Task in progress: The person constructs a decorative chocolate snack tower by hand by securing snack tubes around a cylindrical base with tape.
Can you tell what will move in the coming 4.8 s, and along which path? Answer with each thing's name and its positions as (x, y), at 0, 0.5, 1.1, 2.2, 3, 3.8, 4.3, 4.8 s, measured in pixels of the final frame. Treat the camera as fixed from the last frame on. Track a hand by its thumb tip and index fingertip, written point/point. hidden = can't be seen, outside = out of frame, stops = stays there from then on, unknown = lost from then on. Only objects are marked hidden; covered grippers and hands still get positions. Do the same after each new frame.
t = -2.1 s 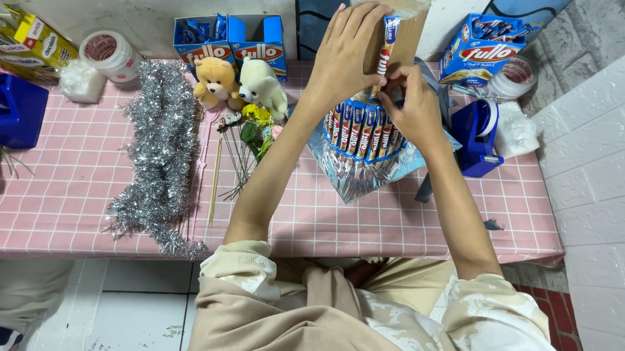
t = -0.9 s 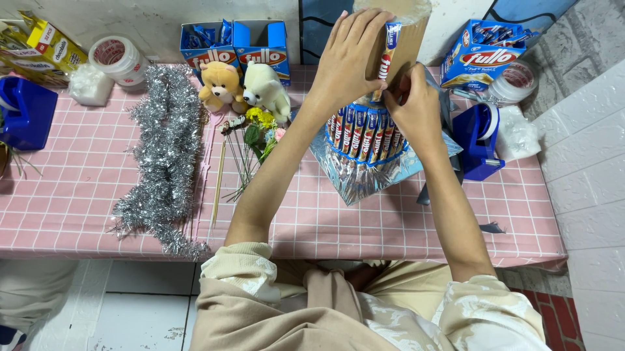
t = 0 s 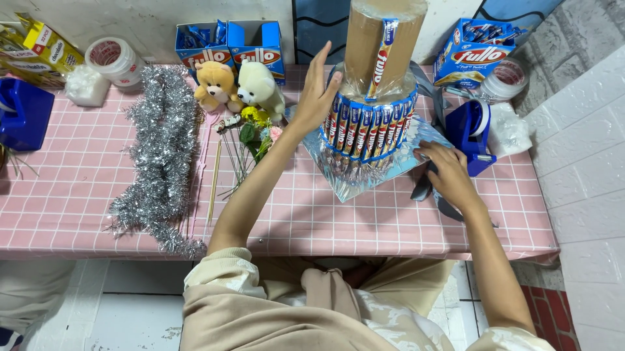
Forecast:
Fullo wafer stick: hidden hidden hidden hidden hidden (204, 40) (199, 34) (357, 55)
left hand: (338, 74)/(328, 43) (337, 74)/(335, 46) (352, 99)/(337, 50) (351, 94)/(339, 52) (219, 44)/(216, 45) (213, 49)/(210, 49) (177, 10)/(178, 12) (358, 20)/(369, 23)
right hand: (433, 174)/(416, 154) (410, 166)/(397, 165) (411, 169)/(390, 171) (406, 167)/(390, 171) (405, 169)/(390, 171) (401, 171)/(391, 173) stops

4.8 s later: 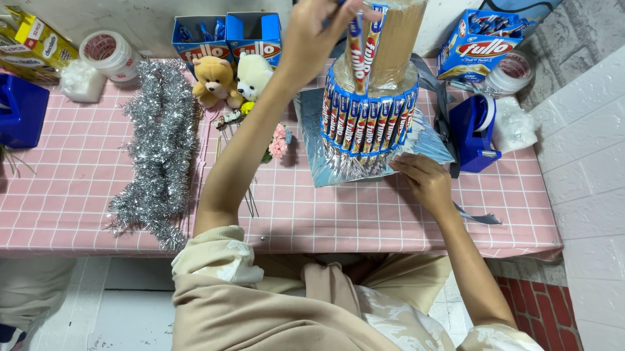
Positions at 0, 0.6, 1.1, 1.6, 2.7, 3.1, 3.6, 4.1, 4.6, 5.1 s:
Fullo wafer stick: (356, 49) (383, 58) (375, 52) (373, 51) (374, 50) (374, 48) (378, 50) (382, 52) (380, 54) (378, 55)
left hand: (358, 11)/(369, 14) (402, 29)/(397, 25) (387, 19)/(387, 5) (380, 19)/outside (376, 45)/(372, 1) (376, 58)/(377, 10) (383, 62)/(383, 13) (386, 63)/(384, 13) (383, 66)/(378, 11) (383, 54)/(381, 13)
right hand: (398, 169)/(392, 165) (400, 169)/(390, 167) (395, 179)/(390, 167) (376, 75)/(380, 69) (369, 79)/(378, 82) (371, 78)/(378, 80) (506, 129)/(502, 128) (489, 143)/(491, 147) (489, 164)/(493, 166) (469, 88)/(473, 82)

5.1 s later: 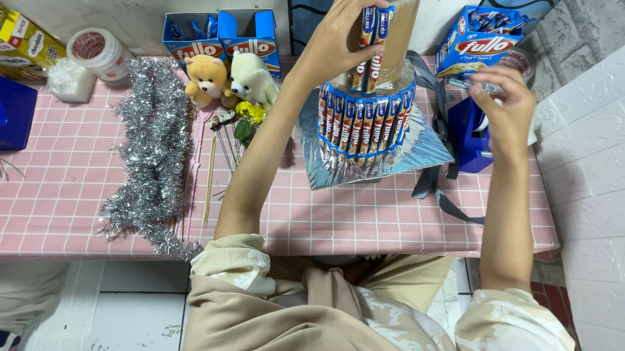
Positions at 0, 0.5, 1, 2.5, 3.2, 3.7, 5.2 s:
left hand: (383, 49)/(381, 7) (381, 48)/(377, 3) (385, 46)/(378, 1) (386, 68)/(388, 10) (384, 67)/(384, 7) (381, 73)/(382, 8) (382, 75)/(383, 12)
right hand: (470, 84)/(474, 78) outside outside/(388, 3) (484, 146)/(489, 149) (488, 156)/(487, 166) (505, 143)/(502, 142) (379, 86)/(397, 72)

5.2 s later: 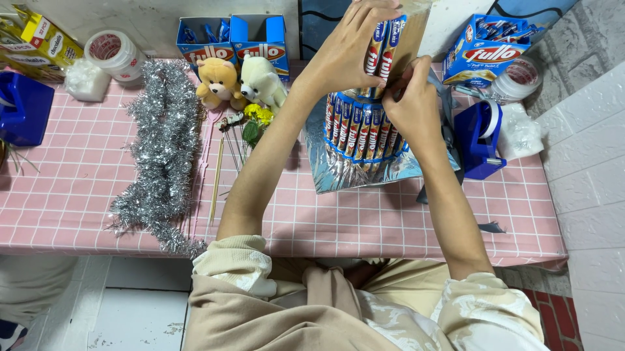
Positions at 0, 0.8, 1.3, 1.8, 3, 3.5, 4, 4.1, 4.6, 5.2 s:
tiered snack tower on foil board: (371, 107) (374, 105) (377, 97) (378, 101) (381, 103) stops
Fullo wafer stick: (389, 57) (404, 50) stops
Fullo wafer stick: hidden hidden hidden hidden hidden (215, 21) (394, 49) (403, 53) (395, 52) (392, 52)
left hand: (393, 77)/(395, 15) (361, 72)/(337, 25) (362, 64)/(350, 33) (360, 65)/(359, 33) (205, 23)/(217, 1) (203, 2)/outside (400, 18)/(397, 8) (413, 29)/(409, 20) (406, 24)/outside (402, 22)/(401, 5)
right hand: (389, 88)/(408, 75) (429, 184)/(425, 155) (431, 171)/(421, 163) (407, 190)/(403, 176) (383, 185)/(375, 172) (386, 186)/(377, 171) (385, 187)/(379, 171) (385, 187)/(378, 171) (384, 188)/(378, 171) (379, 73)/(397, 78)

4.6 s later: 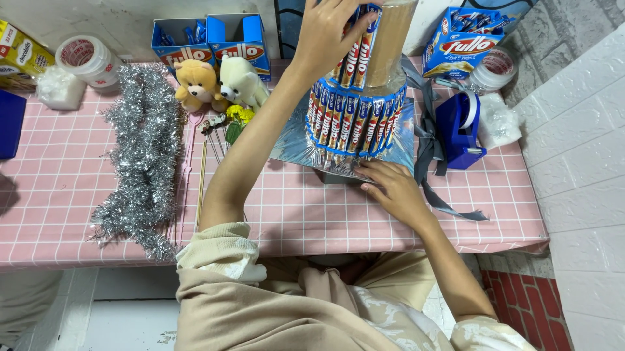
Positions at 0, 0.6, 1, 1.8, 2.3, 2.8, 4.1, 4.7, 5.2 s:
left hand: (373, 22)/outside (368, 20)/(365, 3) (368, 31)/(368, 9) (362, 67)/(358, 12) (366, 61)/(365, 7) (381, 66)/(378, 12) (381, 66)/(374, 10) (379, 56)/(375, 8) (374, 41)/(370, 5)
right hand: (363, 186)/(356, 170) (349, 72)/(367, 76) (352, 72)/(366, 80) (370, 129)/(374, 118) (360, 175)/(355, 163) (372, 177)/(368, 169) (478, 156)/(475, 154) (487, 157)/(488, 155) (412, 75)/(414, 76)

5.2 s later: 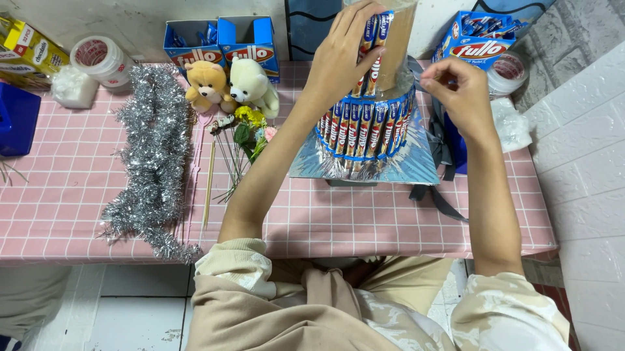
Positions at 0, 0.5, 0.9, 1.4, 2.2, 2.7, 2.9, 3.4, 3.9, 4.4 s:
left hand: (384, 45)/(381, 10) (382, 45)/(377, 9) (384, 46)/(376, 8) (386, 47)/(374, 7) (387, 57)/(384, 13) (387, 57)/(384, 13) (387, 56)/(382, 13) (387, 70)/(382, 17) (384, 70)/(383, 16) (382, 69)/(382, 16)
right hand: (422, 79)/(424, 80) (392, 8)/(397, 7) (383, 4)/(385, 4) (388, 11)/outside (491, 151)/(488, 152) (489, 153)/(490, 157) (486, 162)/(485, 170) (506, 161)/(510, 161) (399, 109)/(412, 73) (373, 94)/(386, 75)

